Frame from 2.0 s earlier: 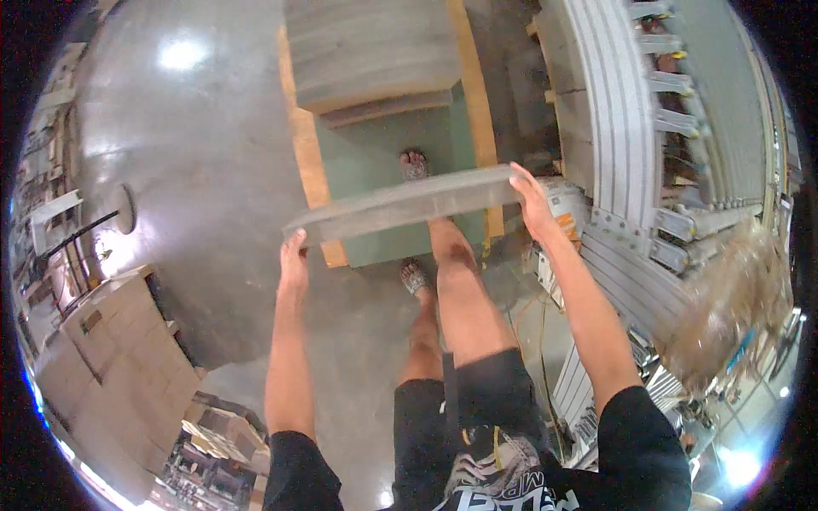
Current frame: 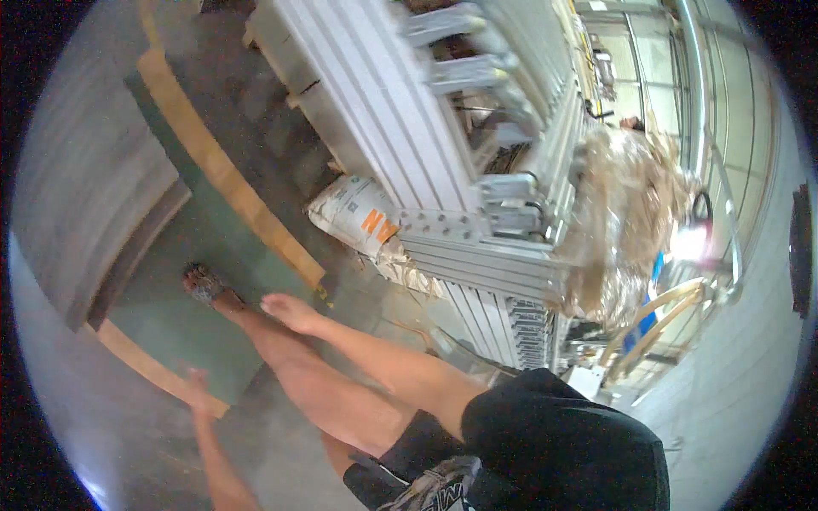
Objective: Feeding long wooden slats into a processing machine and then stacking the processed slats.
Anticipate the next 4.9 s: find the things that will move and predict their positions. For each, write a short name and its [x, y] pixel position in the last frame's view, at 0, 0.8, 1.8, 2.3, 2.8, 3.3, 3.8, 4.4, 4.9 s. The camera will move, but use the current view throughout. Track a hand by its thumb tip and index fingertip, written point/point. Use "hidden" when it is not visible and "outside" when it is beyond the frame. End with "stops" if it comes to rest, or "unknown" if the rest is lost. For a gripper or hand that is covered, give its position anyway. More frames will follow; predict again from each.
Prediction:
grey wooden slats: hidden [572, 320] [583, 223] [566, 203] [590, 301] [578, 296] [583, 316] [582, 288] [588, 294]
grey wooden slat: hidden hidden [584, 303] [553, 327] [554, 326] [547, 321] hidden hidden hidden
grey wooden slat: hidden hidden hidden hidden [592, 362] [592, 362] [592, 362] [588, 346] [601, 325]
left hand: [184, 380]/[188, 371] [312, 449]/[313, 452] [554, 225]/[570, 198] [548, 201]/[553, 182] [565, 314]/[563, 303] [552, 298]/[558, 286] [548, 310]/[555, 298] [554, 283]/[554, 268] [556, 295]/[558, 277]
right hand: [257, 310]/[257, 305] [545, 319]/[570, 298] [579, 308]/[587, 301] [544, 357]/[549, 347] [548, 328]/[559, 317] [545, 327]/[558, 317] [553, 323]/[567, 307] [545, 347]/[553, 329] [542, 314]/[561, 297]

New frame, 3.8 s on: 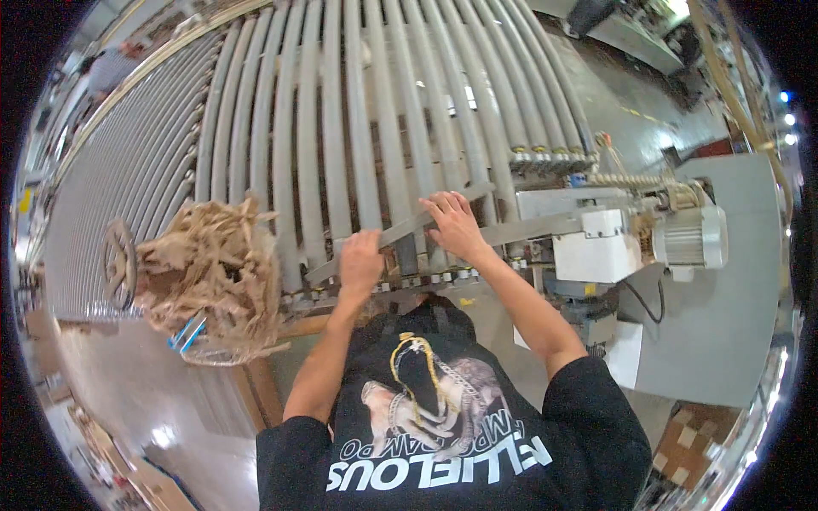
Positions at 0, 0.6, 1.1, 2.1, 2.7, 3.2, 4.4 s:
grey wooden slats: [399, 231] [354, 218] [358, 221] [342, 244] [331, 246] stops
grey wooden slat: [530, 229] [469, 239] [414, 225] hidden hidden hidden hidden
grey wooden slat: hidden hidden hidden hidden hidden [515, 235] [380, 268]
left hand: [386, 252]/[377, 235] [336, 251]/[322, 240] [346, 257]/[333, 242] [321, 321]/[292, 324] [317, 332]/[295, 334] [325, 364]/[322, 358] [340, 350]/[330, 335]
right hand: [438, 231]/[426, 205] [460, 261]/[447, 237] [371, 271]/[358, 247] [410, 193]/[404, 152] [391, 185]/[385, 148] [502, 232]/[503, 201] [406, 243]/[392, 238]

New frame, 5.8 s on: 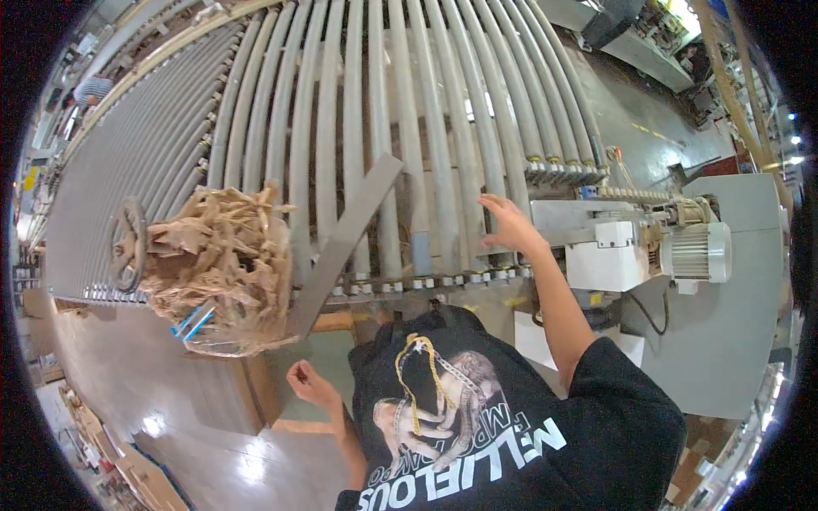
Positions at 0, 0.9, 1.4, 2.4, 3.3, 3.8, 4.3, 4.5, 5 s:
grey wooden slat: [518, 241] [420, 275] [356, 264] hidden hidden hidden hidden hidden hidden
grey wooden slat: hidden hidden hidden hidden [545, 239] [443, 262] [391, 283] [372, 272] [369, 257]
left hand: [304, 360]/[297, 361] [354, 341]/[347, 317] [330, 339]/[312, 338] [322, 329]/[301, 329] [319, 349]/[305, 343] [382, 300]/[364, 282] [315, 354]/[319, 347] [315, 349]/[321, 343] [315, 336]/[304, 336]
right hand: [480, 244]/[473, 199] [452, 269]/[433, 256] [383, 235]/[376, 230] [386, 192]/[396, 155] [525, 255]/[521, 226] [405, 299]/[384, 274] [428, 255]/[406, 250] [399, 241]/[388, 236] [409, 203]/[405, 154]

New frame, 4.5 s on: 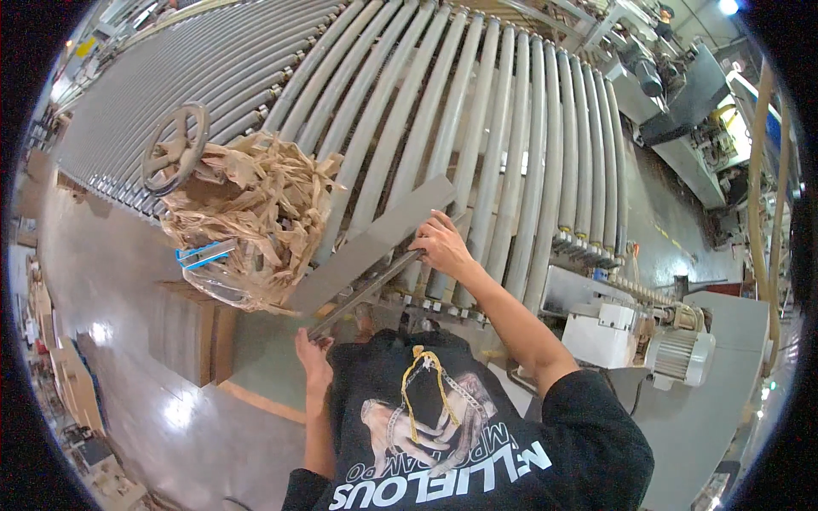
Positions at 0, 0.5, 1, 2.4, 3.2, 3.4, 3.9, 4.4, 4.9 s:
grey wooden slats: [371, 243] [375, 242] [376, 244] [376, 255] [292, 373] [247, 418] [215, 422] [221, 368] [209, 343]
left hand: [301, 328]/[308, 325] [310, 316]/[296, 312] [310, 316]/[294, 312] [290, 347]/[286, 340] [339, 394]/[307, 374] [289, 412]/[268, 392] [225, 418]/[228, 410] [228, 370]/[233, 369] [211, 368]/[220, 356]
right hand: [423, 258]/[415, 249] [444, 226]/[459, 180] [442, 213]/[453, 184] [408, 258]/[375, 222] [347, 365]/[309, 322] [294, 412]/[259, 375] [235, 413]/[234, 385] [243, 323]/[251, 312] [220, 288]/[229, 291]

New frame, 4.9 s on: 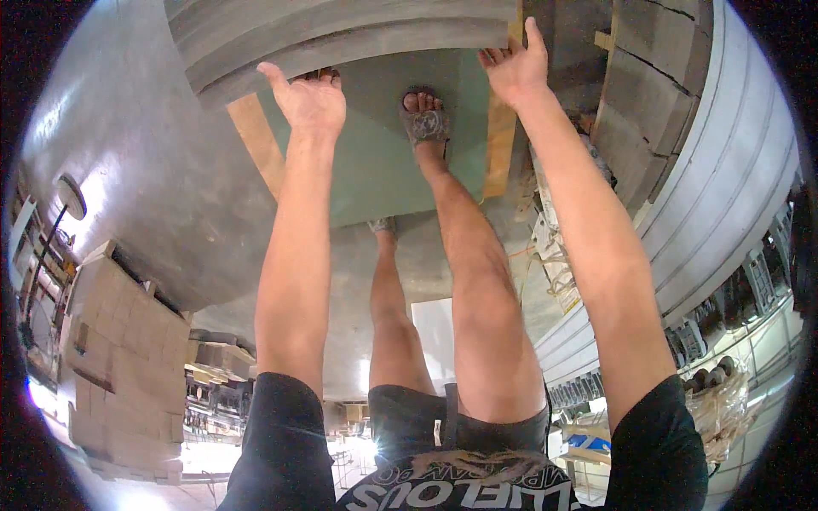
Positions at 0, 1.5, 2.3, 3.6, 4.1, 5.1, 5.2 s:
grey wooden slats: hidden hidden [584, 389] [636, 355] [624, 364] [618, 388] [618, 388]
grey wooden slat: hidden hidden hidden hidden [568, 439] [601, 433] [605, 434]
left hand: [261, 65]/[300, 49] [344, 272]/[346, 263] [338, 319]/[339, 311] [624, 352]/[631, 342] [616, 361]/[627, 355] [585, 396]/[593, 392] [593, 393]/[601, 391]
right hand: [520, 21]/[496, 23] [461, 276]/[462, 267] [573, 375]/[580, 375] [496, 432]/[499, 428] [559, 447]/[562, 448] [555, 441]/[559, 443] [555, 441]/[559, 443]

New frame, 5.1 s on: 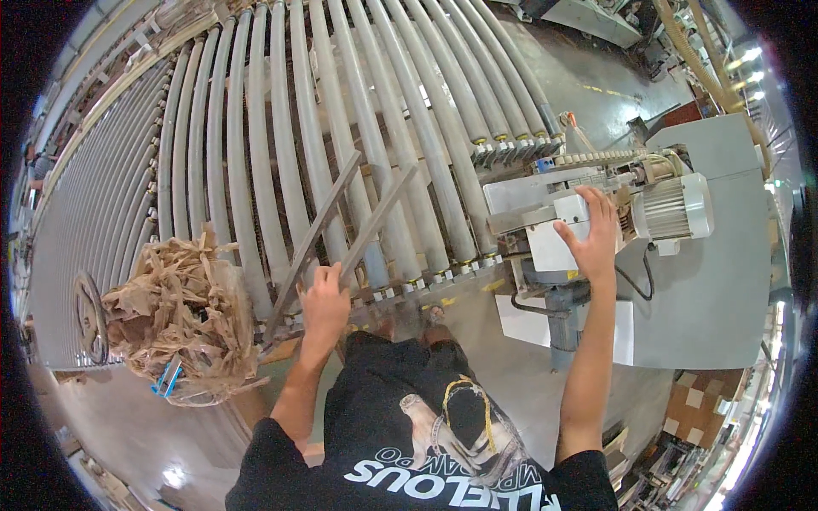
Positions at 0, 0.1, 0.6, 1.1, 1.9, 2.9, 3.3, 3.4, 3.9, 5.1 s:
grey wooden slat: [362, 240] [342, 244] [322, 240] hidden hidden hidden hidden hidden hidden hidden
grey wooden slat: [524, 218] [524, 218] [524, 218] [524, 218] [453, 248] hidden hidden hidden hidden hidden
grey wooden slat: hidden hidden hidden hidden hidden hidden hidden [552, 230] [552, 230] [426, 258]
left hand: [349, 285]/[340, 273] [335, 279]/[325, 271] [312, 258]/[301, 247] [389, 241]/[373, 216] [392, 304]/[382, 288] [308, 284]/[284, 275] [303, 287]/[276, 276] [305, 284]/[278, 269] [441, 251]/[432, 225] [352, 313]/[338, 309]

